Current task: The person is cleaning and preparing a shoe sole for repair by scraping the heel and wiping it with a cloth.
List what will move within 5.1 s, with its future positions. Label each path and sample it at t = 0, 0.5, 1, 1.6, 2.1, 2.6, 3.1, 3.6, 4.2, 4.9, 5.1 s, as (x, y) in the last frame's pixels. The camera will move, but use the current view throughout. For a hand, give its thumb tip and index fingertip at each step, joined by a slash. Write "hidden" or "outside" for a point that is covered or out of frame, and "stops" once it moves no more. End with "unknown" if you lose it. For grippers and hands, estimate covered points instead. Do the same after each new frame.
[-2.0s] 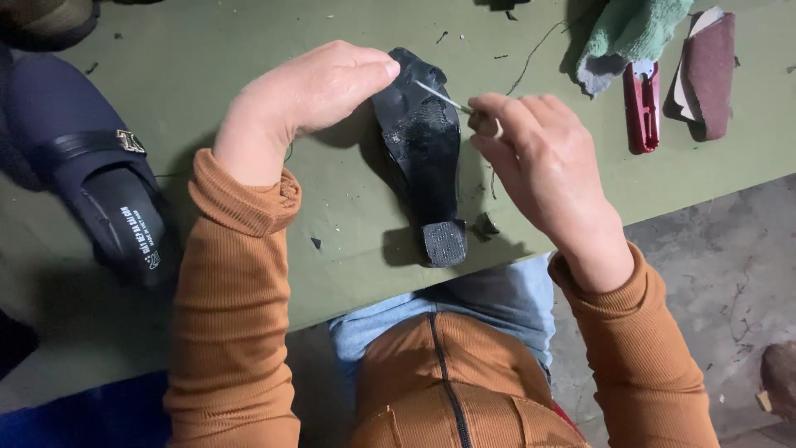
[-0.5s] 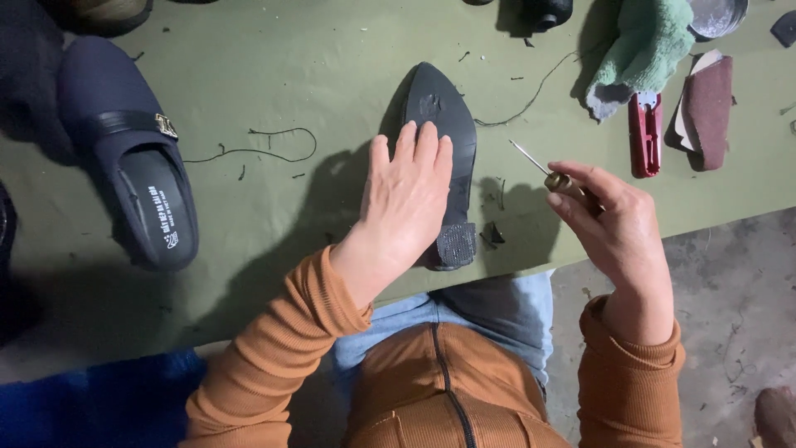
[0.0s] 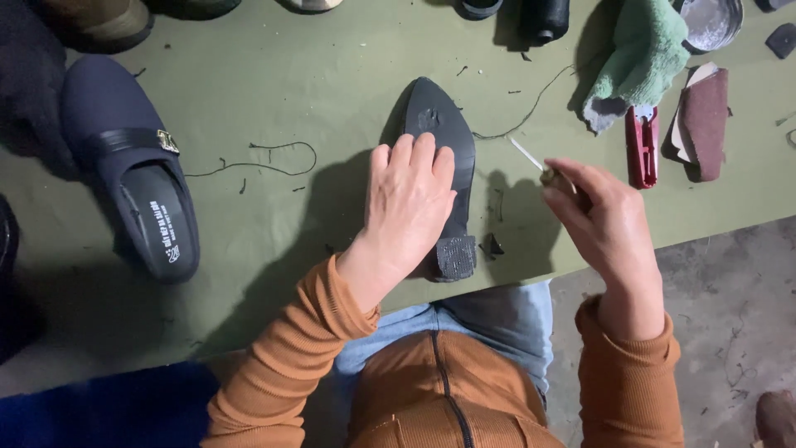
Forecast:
black pointed heeled shoe: (440, 177) (438, 173) (438, 173) (435, 172) (433, 159) (430, 168) (430, 177) (433, 173) (437, 165) (428, 162) (432, 158)
wooden-handled awl: (551, 175) (522, 114) (525, 124) stops
green and grey cloth: (638, 57) (638, 57) (671, 49) (460, 94) (448, 169) (432, 118) (432, 151) (499, 125) (510, 165) (472, 98) (421, 82)
left hand: (442, 183)/(437, 175) (422, 222)/(412, 181) (422, 295)/(412, 262) (431, 199)/(445, 173) (430, 195)/(440, 171) (406, 174)/(430, 160) (381, 137)/(389, 89) (408, 147)/(437, 105) (402, 152)/(426, 102) (397, 169)/(418, 143) (425, 174)/(434, 157)
right hand: (549, 189)/(548, 163) (521, 126)/(538, 98) (684, 49)/(696, 17) (496, 90)/(473, 71) (494, 168)/(468, 179) (462, 122)/(442, 115) (465, 142)/(442, 140) (548, 133)/(504, 114) (526, 182)/(505, 167) (504, 106)/(480, 96) (478, 93)/(431, 69)

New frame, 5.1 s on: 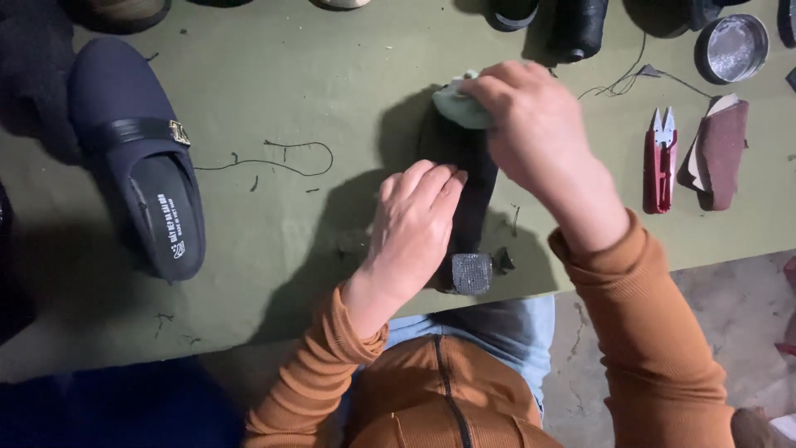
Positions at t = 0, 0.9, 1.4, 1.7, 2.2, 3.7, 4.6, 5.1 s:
black pointed heeled shoe: (466, 180) (470, 195) (453, 198) (448, 196) (451, 192) (441, 181) (452, 184) (459, 190)
green and grey cloth: (463, 105) (692, 257) (612, 223) (507, 118) (501, 249) (444, 101) (437, 224) (529, 229)
left hand: (454, 193)/(463, 176) (493, 283)/(455, 243) (435, 291)/(410, 253) (432, 292)/(402, 249) (438, 287)/(408, 246) (458, 246)/(464, 202) (419, 137)/(443, 157) (412, 134)/(433, 164)
right hand: (510, 114)/(466, 86) (699, 261)/(691, 249) (618, 215)/(627, 195) (524, 116)/(518, 97) (504, 248)/(497, 228) (444, 89)/(446, 94) (459, 236)/(441, 228) (548, 239)/(527, 254)

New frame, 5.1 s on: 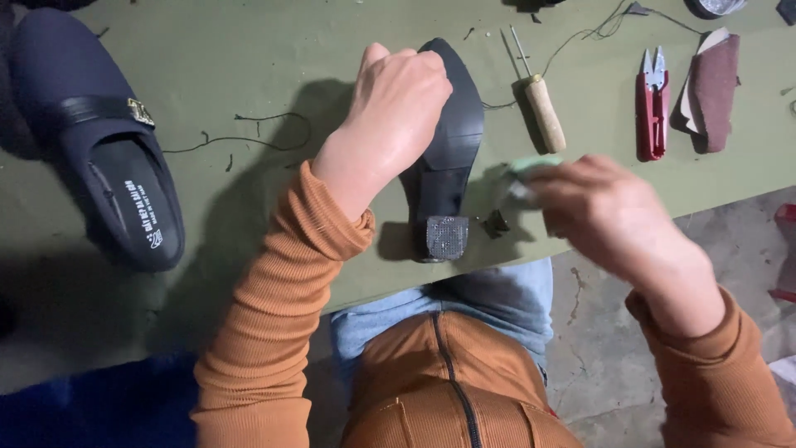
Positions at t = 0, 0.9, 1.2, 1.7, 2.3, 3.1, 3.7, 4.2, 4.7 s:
green and grey cloth: (522, 182) (483, 224) (548, 203) (505, 62) (480, 79) (461, 196) (542, 219) (529, 271) (642, 79)
left hand: (393, 93)/(417, 125) (398, 104)/(436, 107) (404, 118)/(440, 100) (422, 167)/(439, 152) (428, 166)/(440, 157) (446, 261)/(434, 209) (449, 254)/(420, 220) (456, 258)/(425, 218) (474, 246)/(445, 211)
right hand: (543, 189)/(523, 208) (495, 223)/(496, 227) (560, 200)/(568, 194) (523, 86)/(526, 56) (523, 96)/(509, 95) (480, 229)/(477, 211) (537, 237)/(536, 218) (546, 295)/(540, 265) (648, 115)/(669, 87)

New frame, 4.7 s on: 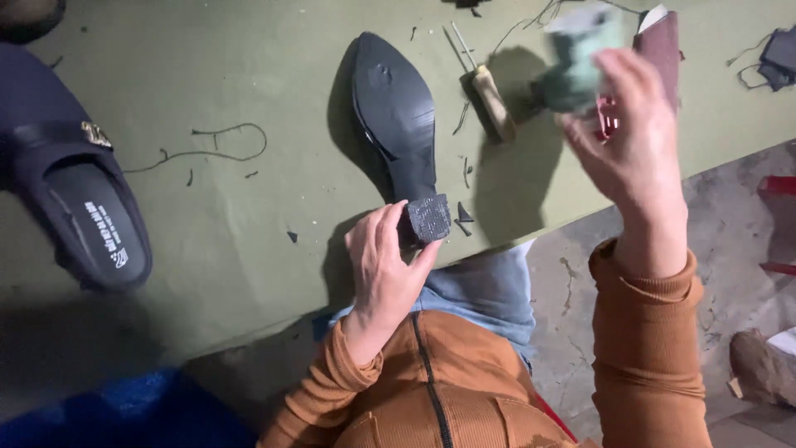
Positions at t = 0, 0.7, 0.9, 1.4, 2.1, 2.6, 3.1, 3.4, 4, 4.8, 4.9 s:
black pointed heeled shoe: (398, 134) (396, 126) (394, 124) (396, 123) (398, 126) (399, 127) (399, 129) (398, 128) (397, 125) (382, 132) (385, 132)
green and grey cloth: (576, 60) (542, 60) (542, 60) outside (576, 17) stops
folded reddish-brown sandpaper: (659, 47) (659, 47) (659, 47) (659, 47) (666, 49) outside outside outside outside (405, 71) (385, 92)
left hand: (435, 236)/(400, 203) (428, 230)/(398, 197) (425, 230)/(397, 196) (429, 226)/(402, 196) (423, 229)/(400, 198) (426, 232)/(401, 199) (426, 233)/(402, 200) (428, 231)/(401, 199) (424, 229)/(396, 197) (327, 106)/(343, 49) (328, 103)/(337, 33)
right hand: (581, 93)/(594, 64) (603, 91)/(618, 72) (528, 98)/(585, 20) (690, 3)/outside (652, 73)/(686, 45) (751, 0)/outside outside outside outside (436, 82)/(413, 78) (423, 95)/(397, 100)

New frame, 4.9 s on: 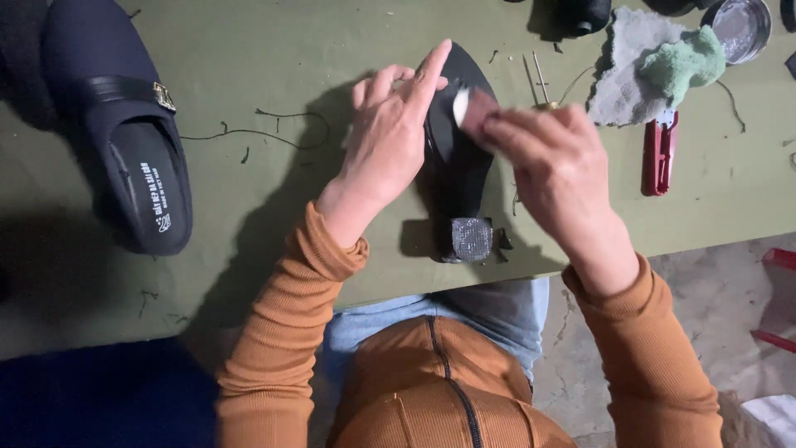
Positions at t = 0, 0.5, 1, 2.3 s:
folded reddish-brown sandpaper: (476, 115) (445, 143) (482, 148) (514, 207)
left hand: (405, 109)/(441, 46) (402, 92)/(434, 30) (401, 101)/(444, 53) (440, 244)/(436, 205)
right hand: (514, 126)/(487, 125) (486, 157)/(465, 159) (521, 155)/(494, 156) (530, 203)/(506, 201)

